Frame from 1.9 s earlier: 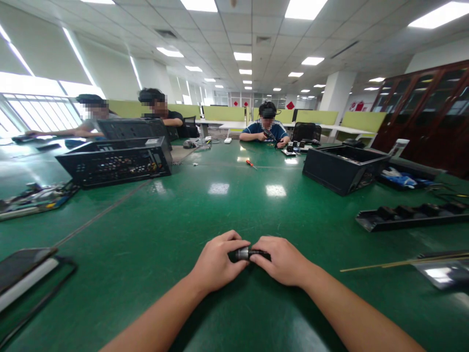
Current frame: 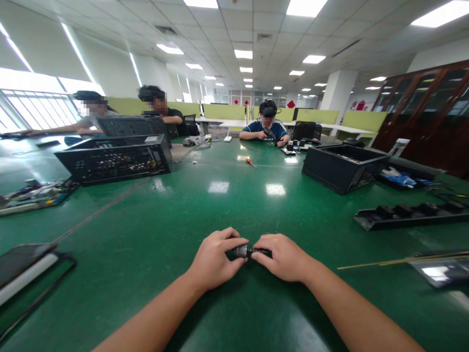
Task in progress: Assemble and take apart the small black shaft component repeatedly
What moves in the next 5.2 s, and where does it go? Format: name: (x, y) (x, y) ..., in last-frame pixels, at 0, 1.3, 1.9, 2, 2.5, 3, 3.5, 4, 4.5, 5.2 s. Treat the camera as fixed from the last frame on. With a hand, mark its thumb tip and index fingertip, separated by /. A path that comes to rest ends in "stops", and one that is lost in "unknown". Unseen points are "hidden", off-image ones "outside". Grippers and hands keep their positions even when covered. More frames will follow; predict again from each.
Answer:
small black sleeve tube: (262, 252) (266, 250) (265, 250) (266, 250) (266, 249) (267, 249) (267, 249) (268, 247) stops
right hand: (253, 256)/(252, 257) (256, 253)/(255, 254) (256, 254)/(254, 254) (256, 254)/(254, 254) (256, 253)/(255, 253) (258, 252)/(257, 253) (258, 252)/(257, 253) (259, 251)/(258, 252) (260, 250)/(258, 250) (262, 248)/(260, 249)

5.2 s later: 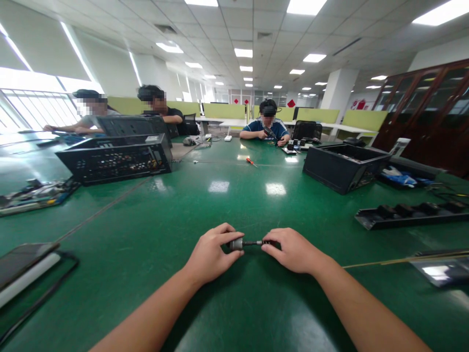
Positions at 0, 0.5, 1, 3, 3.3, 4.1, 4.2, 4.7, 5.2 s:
black shaft with silver cylindrical base: (237, 243) (201, 226) (104, 259) (122, 253) (121, 252) (241, 240) stops
small black sleeve tube: (272, 243) (277, 236) (276, 229) (267, 238) (269, 236) (267, 247) (267, 247) (263, 249) (263, 249)
left hand: (240, 252)/(246, 238) (205, 227)/(206, 216) (115, 253)/(96, 238) unknown
right hand: (263, 248)/(261, 248) (266, 236)/(274, 247) (270, 229)/(271, 236) (260, 246)/(258, 224) (262, 244)/(259, 221) (254, 255)/(253, 249) stops

